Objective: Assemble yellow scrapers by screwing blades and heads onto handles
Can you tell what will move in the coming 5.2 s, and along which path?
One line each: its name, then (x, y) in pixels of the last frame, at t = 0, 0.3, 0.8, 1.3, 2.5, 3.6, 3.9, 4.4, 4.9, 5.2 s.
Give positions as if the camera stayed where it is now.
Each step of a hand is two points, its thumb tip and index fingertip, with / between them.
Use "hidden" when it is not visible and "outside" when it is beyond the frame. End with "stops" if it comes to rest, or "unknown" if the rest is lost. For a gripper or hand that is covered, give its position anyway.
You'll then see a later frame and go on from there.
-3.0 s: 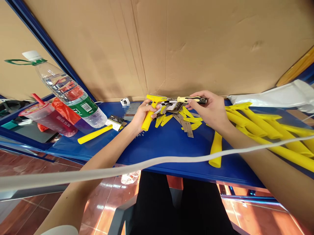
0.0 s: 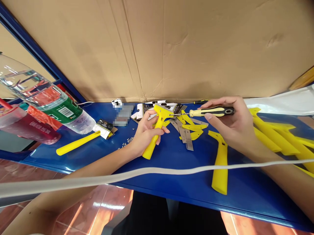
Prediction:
right hand: (203, 116)/(212, 106) (205, 111)/(214, 108) (203, 116)/(211, 107) (204, 114)/(213, 105) (206, 110)/(213, 109) (204, 115)/(210, 109) (203, 115)/(210, 108) (204, 113)/(211, 110) (203, 116)/(212, 108) (206, 110)/(213, 108)

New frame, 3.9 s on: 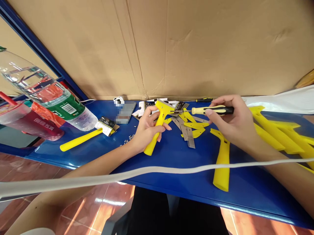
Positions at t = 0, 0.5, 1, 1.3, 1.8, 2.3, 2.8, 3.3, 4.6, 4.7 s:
right hand: (205, 113)/(213, 105) (207, 111)/(213, 107) (205, 114)/(215, 106) (209, 108)/(216, 106) (206, 110)/(216, 107) (204, 115)/(211, 107) (202, 116)/(211, 105) (202, 115)/(209, 110) (197, 119)/(208, 116) (196, 121)/(209, 115)

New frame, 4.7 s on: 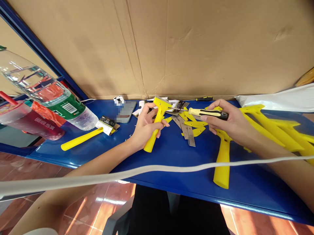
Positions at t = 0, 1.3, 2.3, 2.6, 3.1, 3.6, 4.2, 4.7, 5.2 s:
yellow scraper with fitted blade: (156, 123) (157, 123) (160, 125) (159, 125) (160, 125) (160, 125) (160, 126) (155, 118) (148, 111)
black and yellow screwdriver: (199, 112) (201, 113) (202, 116) (201, 117) (199, 119) (201, 119) (198, 119) (211, 109) (207, 103)
left hand: (167, 127)/(156, 108) (169, 129)/(158, 109) (170, 131)/(161, 112) (171, 131)/(161, 112) (170, 131)/(163, 112) (170, 132)/(164, 113) (169, 132)/(164, 114) (164, 124)/(157, 102) (155, 121)/(152, 96)
right hand: (197, 119)/(209, 114) (197, 113)/(206, 112) (196, 118)/(202, 117) (195, 120)/(201, 119) (192, 118)/(200, 127) (197, 121)/(202, 121) (192, 120)/(197, 124) (200, 105)/(203, 115) (192, 111)/(196, 111)

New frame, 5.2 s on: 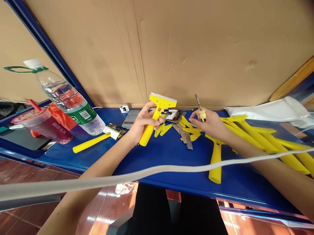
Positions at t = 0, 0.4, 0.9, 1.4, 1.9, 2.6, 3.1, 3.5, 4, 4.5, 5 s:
yellow scraper with fitted blade: (154, 118) (148, 116) (152, 120) (162, 108) (176, 103) (185, 115) (186, 122) (184, 124) (178, 116) (172, 118) (182, 106)
black and yellow screwdriver: (202, 113) (182, 112) (208, 100) (195, 117) (197, 115) (201, 114) (203, 115) (204, 115) (202, 118) (201, 117) (208, 111)
black and white cardboard sleeve: (174, 116) (171, 115) (194, 117) (193, 136) (199, 133) (198, 141) (201, 134) (203, 127) (181, 115) (183, 128) (183, 119)
left hand: (161, 126)/(157, 106) (153, 118)/(149, 102) (159, 120)/(153, 109) (171, 101)/(161, 96) (181, 94)/(177, 84) (188, 107)/(182, 103) (192, 117)/(183, 113) (189, 109)/(186, 109) (176, 94)/(175, 99) (154, 86)/(170, 97) (163, 100)/(171, 108)
right hand: (189, 119)/(193, 119) (179, 115)/(179, 115) (189, 109)/(204, 108) (182, 126)/(187, 125) (183, 124)/(191, 123) (182, 126)/(199, 121) unknown

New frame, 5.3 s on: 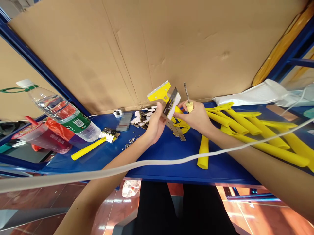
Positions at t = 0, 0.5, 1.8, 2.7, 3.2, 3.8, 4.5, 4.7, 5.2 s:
yellow scraper with fitted blade: (168, 102) (166, 105) (158, 123) (163, 115) (104, 128) (100, 137) (94, 149) stops
black and yellow screwdriver: (189, 104) (185, 108) (176, 122) (178, 116) (179, 118) (178, 120) (179, 118) (178, 117) (192, 107)
black and white cardboard sleeve: (171, 104) (170, 108) (142, 109) (151, 108) (110, 108) (110, 134) stops
left hand: (162, 100)/(170, 102) (178, 115)/(173, 109) (146, 99)/(153, 97) (156, 100)/(157, 100) (111, 105)/(111, 108) (112, 128)/(103, 125) (131, 137)/(131, 135) (158, 127)/(157, 128) (211, 156)/(202, 148)
right hand: (172, 114)/(187, 111) (168, 118)/(183, 115) (159, 137)/(176, 126) (161, 126)/(177, 122) (162, 123)/(172, 125) (160, 126)/(171, 129) (166, 121)/(173, 125) (170, 118)/(176, 122) (186, 106)/(192, 109)

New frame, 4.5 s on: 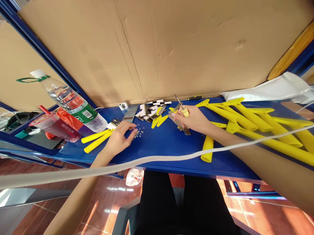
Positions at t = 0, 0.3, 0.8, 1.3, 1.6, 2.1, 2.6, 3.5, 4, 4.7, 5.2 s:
black and yellow screwdriver: (184, 112) (184, 111) (198, 101) (242, 74) (201, 97) (211, 93) (206, 96) (195, 100) (190, 101) (185, 105) (186, 103)
yellow scraper handle without blade: (208, 144) (208, 144) (211, 139) (193, 107) (183, 91) (200, 89) (195, 93) (192, 113) (192, 120) (192, 123) (194, 124)
metal scraper blade: hidden hidden hidden hidden (185, 128) (183, 125) (176, 120) (167, 117) (163, 96) (173, 102) (178, 107)
left hand: (136, 129)/(137, 128) (162, 121)/(161, 121) (216, 150)/(206, 142) (191, 112)/(189, 109) (182, 101)/(180, 101) (194, 129)/(181, 121) (181, 127)/(174, 120) (168, 116)/(165, 117) (164, 93)/(161, 98) (173, 100)/(171, 103) (177, 104)/(175, 107)
right hand: (171, 114)/(178, 119) (175, 112)/(181, 117) (192, 101)/(198, 103) (231, 60)/(220, 81) (189, 87)/(190, 100) (190, 90)/(197, 91) (186, 95)/(193, 94) (181, 98)/(187, 105) (177, 105)/(182, 110) (174, 110)/(178, 114) (175, 108)/(180, 114)

